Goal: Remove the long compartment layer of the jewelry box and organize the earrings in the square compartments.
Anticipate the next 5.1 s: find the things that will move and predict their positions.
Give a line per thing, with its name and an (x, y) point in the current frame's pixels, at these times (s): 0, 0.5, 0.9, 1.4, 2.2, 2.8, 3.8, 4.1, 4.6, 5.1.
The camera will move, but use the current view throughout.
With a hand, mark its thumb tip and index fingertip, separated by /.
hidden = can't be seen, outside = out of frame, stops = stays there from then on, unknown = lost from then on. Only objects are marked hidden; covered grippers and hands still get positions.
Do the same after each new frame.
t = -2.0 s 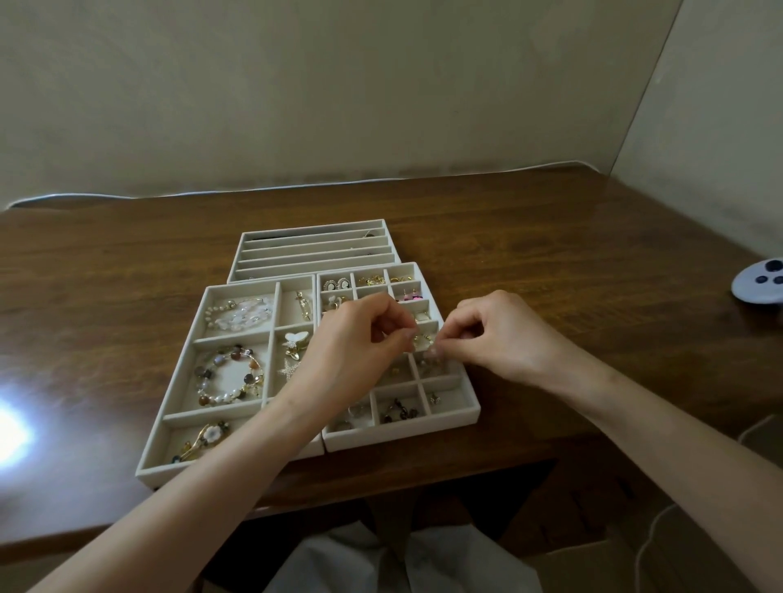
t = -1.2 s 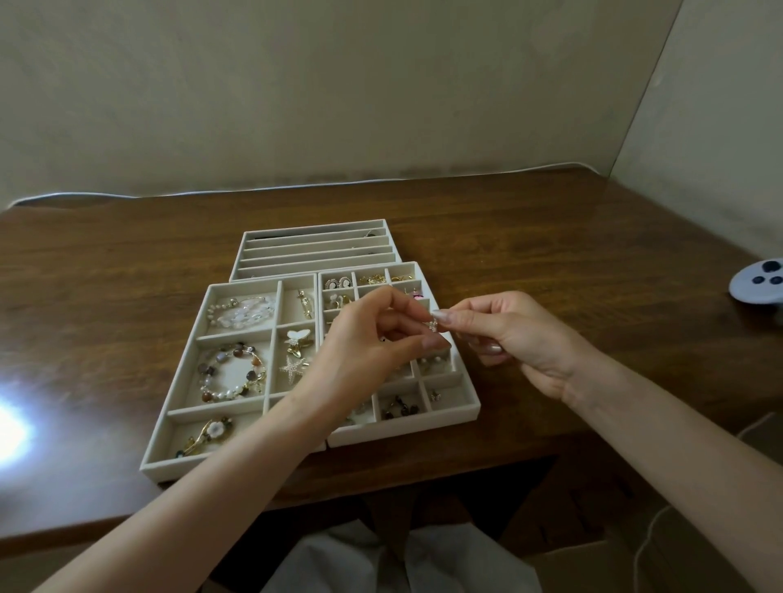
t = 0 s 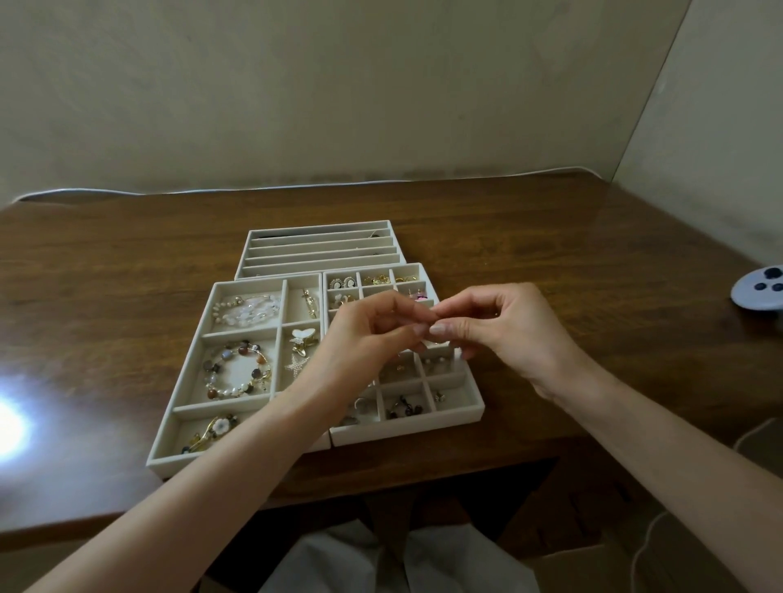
small stud earring: (429, 323) (447, 350) (451, 395) (455, 394) (453, 395) (453, 395) hidden hidden hidden hidden
left hand: (427, 329)/(438, 319) (427, 340)/(438, 333) (408, 327)/(419, 325) (405, 336)/(411, 336) (411, 371)/(403, 367) (425, 383)/(425, 373) (358, 382)/(394, 404) (361, 382)/(400, 397) (359, 390)/(399, 413) (352, 368)/(387, 388)
right hand: (430, 329)/(426, 316) (443, 359)/(452, 350) (437, 388)/(442, 388) (439, 381)/(441, 381) (435, 383)/(424, 380) (433, 364)/(428, 364) (422, 375)/(398, 395) (426, 392)/(407, 419) (427, 394)/(399, 412) (425, 398)/(396, 420)

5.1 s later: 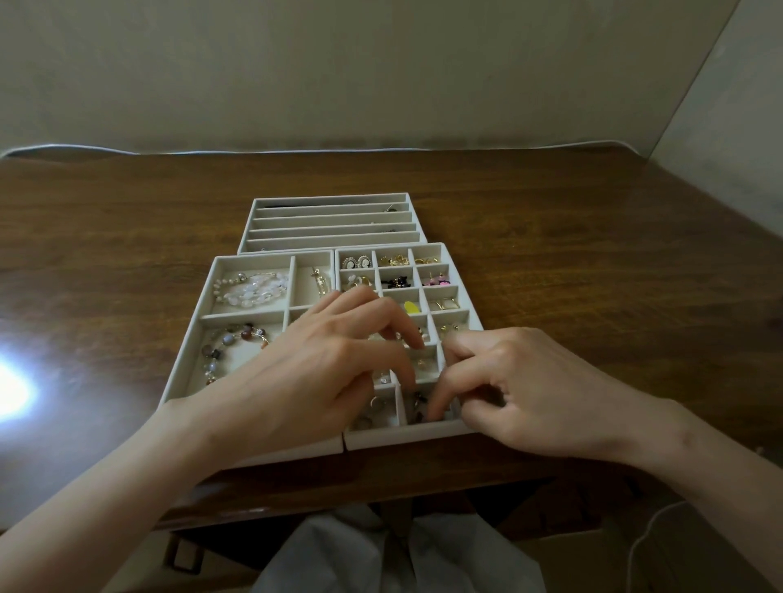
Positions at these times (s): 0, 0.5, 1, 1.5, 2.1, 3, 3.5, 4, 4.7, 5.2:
gold hair clip with white flower: (205, 432) (205, 432) (205, 432) (205, 432) (205, 432) (205, 432) (205, 432) (205, 432) (205, 432) (225, 435)
left hand: (369, 364)/(408, 387) (339, 349)/(371, 375) (336, 388)/(380, 417) (316, 390)/(368, 425) (293, 368)/(361, 392) (292, 371)/(356, 392) (264, 325)/(299, 324) (206, 340)/(230, 339) (214, 347)/(232, 348) (232, 448)/(218, 438)
right hand: (453, 404)/(417, 425) (454, 382)/(418, 405) (442, 379)/(409, 402) (405, 395)/(370, 412) (412, 379)/(379, 404) (408, 381)/(377, 406) (352, 371)/(337, 375) (291, 354)/(305, 342) (281, 368)/(304, 359) (294, 331)/(310, 342)

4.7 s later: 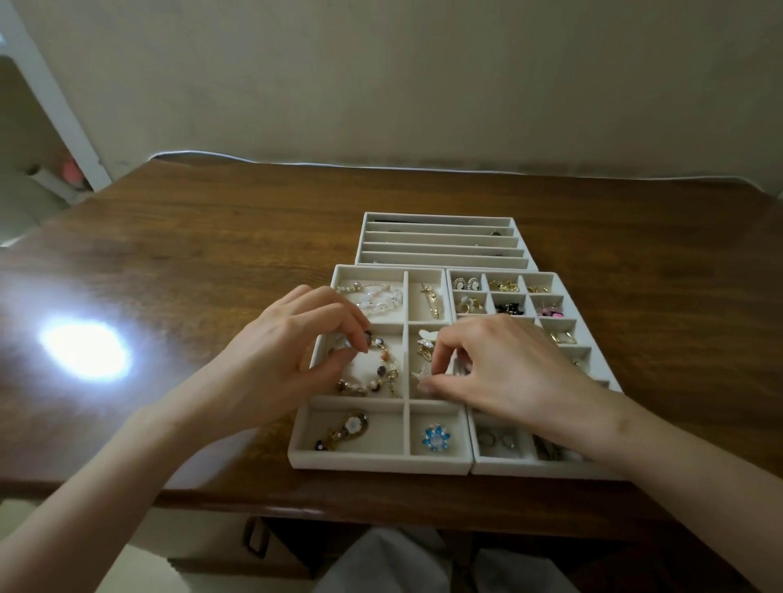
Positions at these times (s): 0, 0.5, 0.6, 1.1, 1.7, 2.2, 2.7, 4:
multicolored bead bracelet: (366, 366) (366, 366) (366, 366) (362, 365) (354, 319) (337, 268) (329, 261) (357, 359)
gold hair clip with white flower: (343, 432) (357, 437) stops
left hand: (358, 353)/(367, 355) (362, 451)/(349, 438) (369, 445)/(356, 437) (355, 378)/(357, 364) (337, 267)/(318, 284) (337, 247)/(375, 270) (333, 240)/(376, 222) (312, 377)/(356, 373)
right hand: (407, 380)/(428, 374) (424, 347)/(437, 359) (427, 347)/(436, 357) (380, 360)/(357, 359) (358, 293)/(355, 290) (335, 251)/(325, 269) (346, 263)/(339, 273) (400, 339)/(352, 362)

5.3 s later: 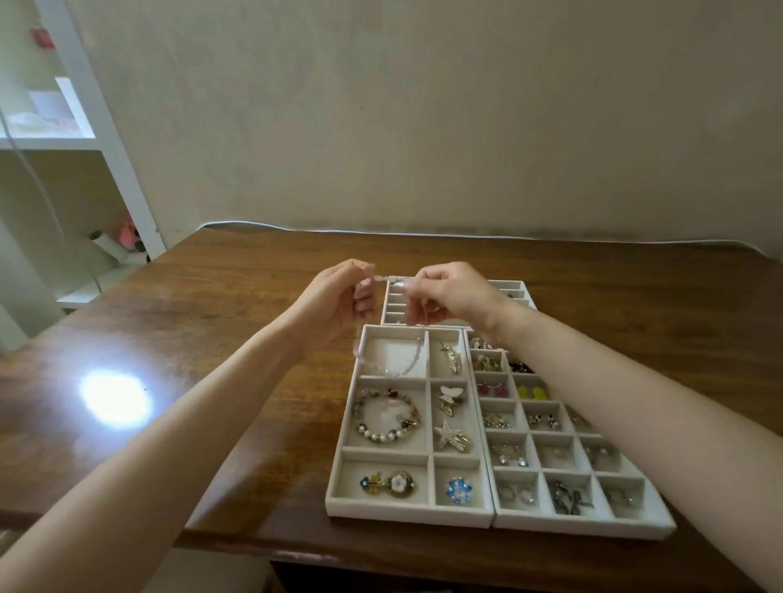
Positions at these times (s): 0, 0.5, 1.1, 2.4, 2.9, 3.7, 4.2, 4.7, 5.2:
pale crystal and pearl bead strand: (389, 330) (406, 323) (394, 295) (394, 358) stops
left hand: (379, 272)/(373, 281) (408, 310)/(398, 347) (391, 270)/(400, 274) (369, 359)/(386, 365) (396, 336)/(411, 337) (387, 309)/(395, 311) (382, 299)/(384, 301) (378, 298)/(375, 297) (379, 299)/(378, 305)
right hand: (397, 288)/(407, 304) (409, 267)/(392, 256) (407, 285)/(399, 271) (425, 339)/(397, 358) (459, 335)/(443, 348) (450, 339)/(439, 349) (454, 340)/(439, 352) (451, 340)/(436, 348) (530, 302)/(540, 305)

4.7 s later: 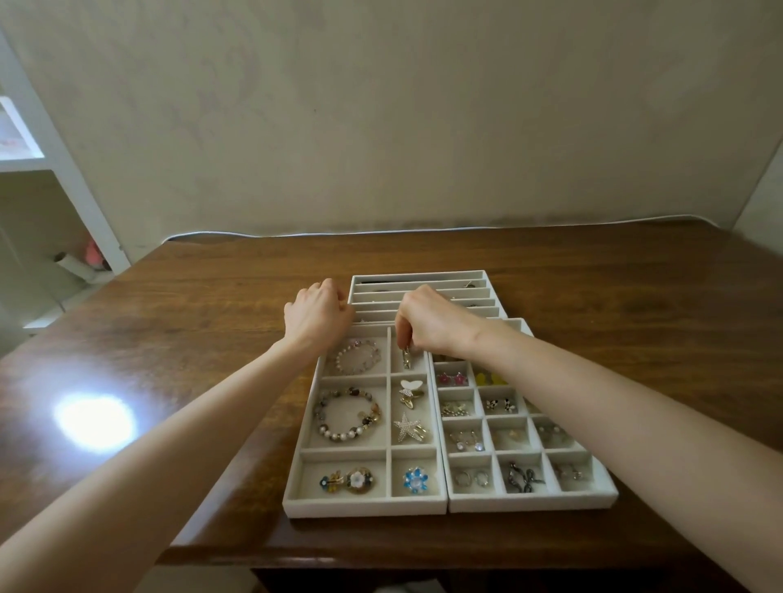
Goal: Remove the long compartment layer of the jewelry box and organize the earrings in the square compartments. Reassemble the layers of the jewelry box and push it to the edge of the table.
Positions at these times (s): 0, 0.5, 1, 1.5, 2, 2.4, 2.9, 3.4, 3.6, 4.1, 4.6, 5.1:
white long-slot necklace tray: (422, 297) (425, 296) (470, 285) (500, 281) (558, 286) (603, 323) (645, 400) (637, 405) (636, 404) (634, 406) (620, 404) (534, 281)
white square-grid earring tray: (503, 407) (503, 407) (503, 407) (503, 407) (503, 407) (503, 407) (503, 407) (503, 407) (503, 407) (503, 407) (498, 389) (455, 283)
white six-compartment tray: (369, 412) (369, 412) (369, 412) (369, 412) (369, 412) (369, 412) (369, 412) (369, 412) (369, 412) (368, 408) (372, 387) (374, 284)
pale crystal and pearl bead strand: (356, 356) (356, 356) (356, 356) (356, 356) (356, 356) (356, 356) (356, 356) (356, 356) (356, 356) (359, 360) (361, 343) (365, 262)
gold hair clip with white flower: (346, 482) (346, 482) (346, 482) (346, 482) (346, 482) (346, 482) hidden hidden hidden hidden (359, 446) (361, 309)
slim gold hair clip: (406, 356) (406, 351) (406, 351) (406, 351) (406, 351) (406, 351) (406, 351) (406, 351) (406, 351) (408, 359) (406, 340) (398, 259)
dark metal bow earrings: (522, 478) (522, 478) (522, 478) (522, 478) (522, 478) (522, 478) (522, 478) (522, 478) (522, 478) (522, 478) (511, 447) (456, 307)
left hand: (341, 299)/(339, 297) (343, 299)/(344, 306) (407, 290)/(392, 280) (472, 279)/(443, 267) (515, 285)/(511, 273) (543, 304)/(544, 295) (571, 378)/(578, 342) (588, 414)/(581, 359) (547, 397)/(527, 331) (445, 578)/(410, 385) (414, 492)/(376, 361) (380, 323)/(360, 272)
right hand: (413, 334)/(400, 343) (492, 290)/(502, 292) (537, 279)/(545, 279) (547, 282)/(571, 269) (597, 291)/(591, 300) (648, 326)/(631, 311) (694, 398)/(669, 368) (696, 413)/(672, 377) (690, 410)/(671, 375) (634, 387)/(653, 333) (650, 493)/(627, 352) (533, 321)/(560, 263)

